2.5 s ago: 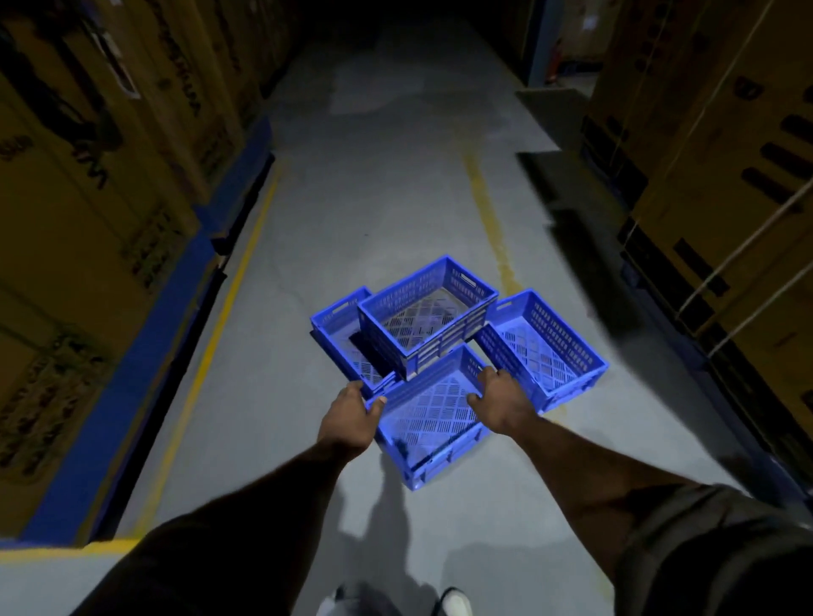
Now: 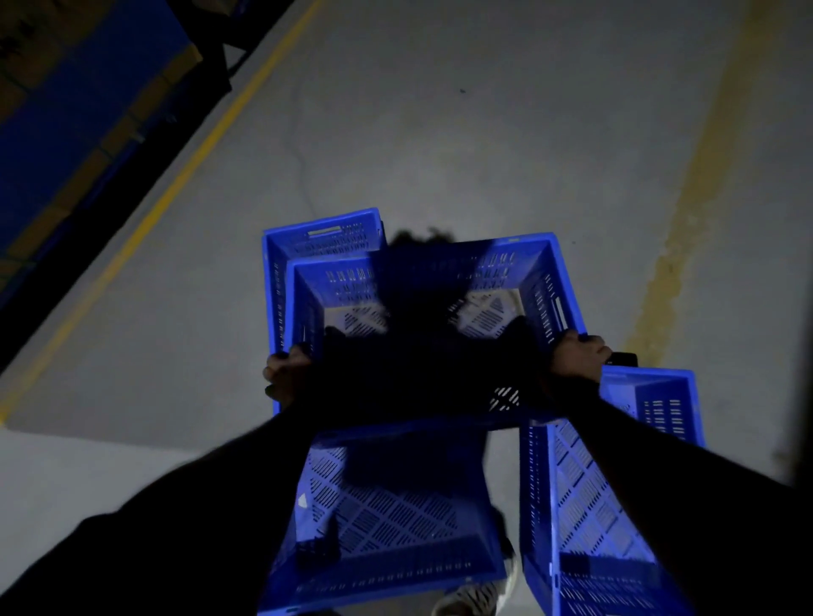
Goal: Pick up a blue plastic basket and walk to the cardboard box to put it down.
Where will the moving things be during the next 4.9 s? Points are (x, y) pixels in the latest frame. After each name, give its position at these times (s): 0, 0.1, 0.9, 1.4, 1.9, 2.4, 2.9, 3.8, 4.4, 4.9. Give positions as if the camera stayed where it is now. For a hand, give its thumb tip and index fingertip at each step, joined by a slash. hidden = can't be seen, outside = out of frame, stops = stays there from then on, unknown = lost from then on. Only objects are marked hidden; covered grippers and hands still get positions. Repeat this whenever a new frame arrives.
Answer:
blue plastic basket: (429, 337) (435, 340) hidden hidden hidden hidden hidden hidden hidden outside
left hand: (307, 352)/(295, 360) (308, 351)/(288, 353) outside unknown

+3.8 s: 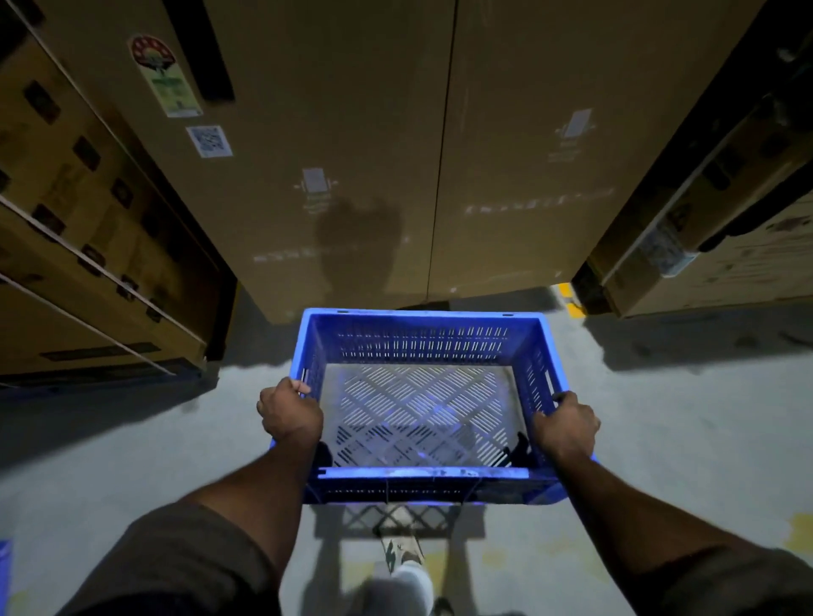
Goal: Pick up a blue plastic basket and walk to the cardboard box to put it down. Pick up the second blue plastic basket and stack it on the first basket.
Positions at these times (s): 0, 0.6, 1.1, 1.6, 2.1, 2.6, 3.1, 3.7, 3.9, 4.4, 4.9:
blue plastic basket: (428, 406) (441, 394) (428, 384) stops
left hand: (300, 405)/(310, 394) (359, 415)/(366, 404) (367, 399)/(373, 388) (424, 403)/(416, 399) (417, 410)/(416, 409) (426, 414)/(415, 397) (420, 403)/(408, 389) (435, 386)/(415, 369) (435, 407)/(408, 381) (329, 594)/(299, 549) outside
right hand: (543, 419)/(560, 405) (509, 392)/(509, 385) (475, 384)/(478, 377) (436, 395)/(443, 398) (435, 407)/(441, 405) (435, 408)/(440, 390) (428, 396)/(437, 386) (445, 380)/(450, 361) (459, 394)/(462, 369) (376, 573)/(383, 535) outside

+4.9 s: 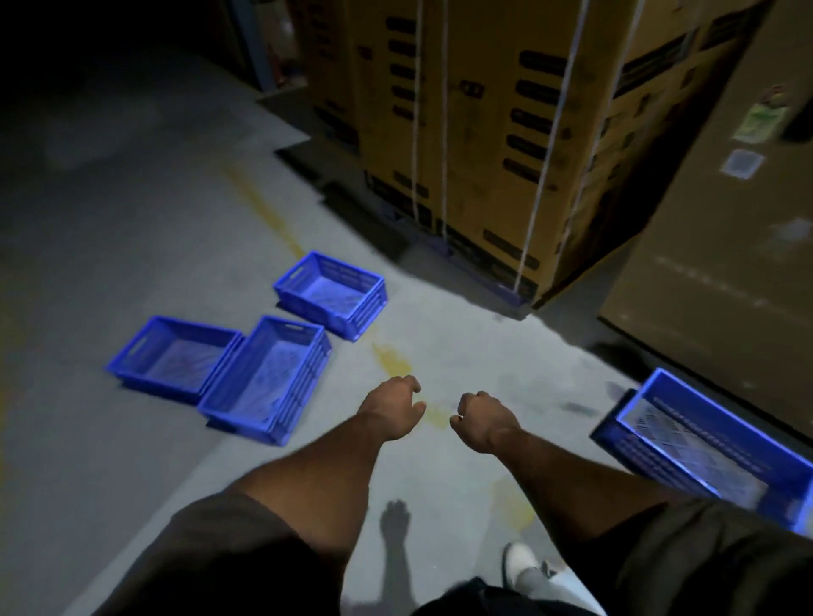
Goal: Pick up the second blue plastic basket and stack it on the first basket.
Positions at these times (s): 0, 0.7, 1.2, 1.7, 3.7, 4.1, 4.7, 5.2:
blue plastic basket: (175, 359) (175, 359) (175, 359) (175, 359) (175, 359) (157, 343) (124, 313) (55, 253)
left hand: (423, 403)/(416, 388) (194, 362)/(180, 360) (82, 361)/(71, 358) outside unknown
right hand: (453, 414)/(465, 407) (249, 353)/(260, 348) (151, 346)/(167, 343) (64, 340)/(86, 341) unknown

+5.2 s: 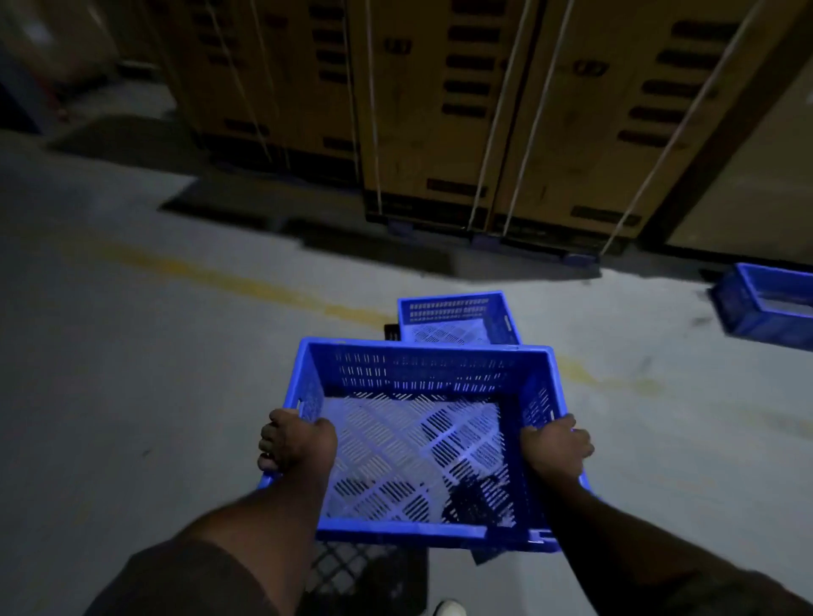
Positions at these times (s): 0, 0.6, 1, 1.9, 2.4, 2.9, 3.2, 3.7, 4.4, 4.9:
blue plastic basket: (426, 445) (555, 495) (724, 525) outside outside outside outside outside outside outside
left hand: (320, 426)/(297, 419) (441, 389)/(419, 380) (600, 402)/(571, 382) outside outside outside outside outside (782, 253)/(779, 248) outside
right hand: (532, 434)/(569, 426) (738, 540)/(777, 556) outside outside outside outside outside outside outside outside

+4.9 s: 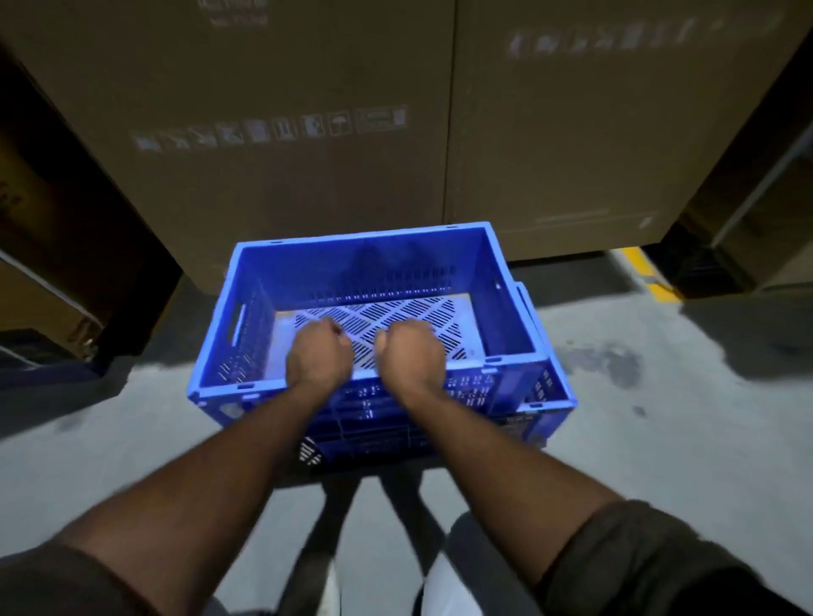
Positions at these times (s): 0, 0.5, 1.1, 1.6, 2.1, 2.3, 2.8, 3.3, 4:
blue plastic basket: (368, 324) (381, 328) (446, 321) (444, 320) (445, 319) (446, 322) (445, 325) (444, 323) (437, 319)
left hand: (337, 333)/(337, 335) (373, 340)/(368, 360) (452, 345)/(444, 363) (443, 345)/(430, 383) (446, 353)/(435, 318) (445, 357)/(435, 320) (419, 357)/(408, 360) (420, 360)/(410, 364) (413, 292)/(369, 291)
right hand: (389, 328)/(398, 341) (407, 373)/(417, 380) (469, 333)/(484, 369) (463, 338)/(479, 376) (456, 347)/(474, 317) (460, 355)/(476, 329) (463, 352)/(480, 332) (468, 356)/(474, 368) (442, 312)/(471, 327)

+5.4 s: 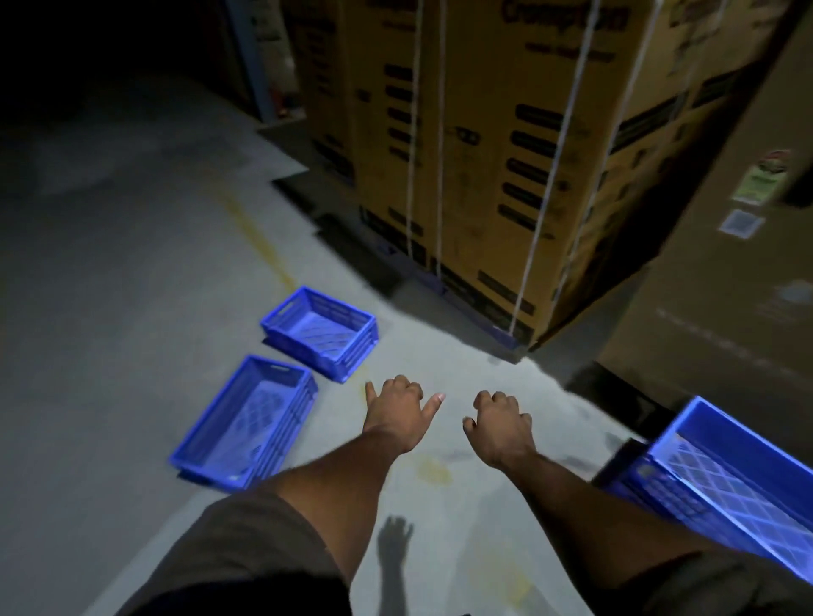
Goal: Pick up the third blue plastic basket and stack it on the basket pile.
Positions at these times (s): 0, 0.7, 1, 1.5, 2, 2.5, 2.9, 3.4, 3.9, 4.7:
left hand: (438, 393)/(419, 397) (153, 433)/(150, 452) (60, 399)/(61, 426) (8, 369)/(10, 382) outside/(8, 341) (63, 286)/(62, 292) (143, 273)/(151, 277) (195, 309)/(215, 308) (229, 363)/(248, 357) (250, 371)/(262, 366)
right hand: (467, 415)/(478, 403) (221, 418)/(235, 401) (155, 396)/(173, 381) (86, 368)/(113, 353) (49, 351)/(84, 347) (102, 314)/(119, 323) (145, 306)/(140, 314) (158, 335)/(157, 353) (189, 408)/(185, 425) (197, 444)/(191, 459)

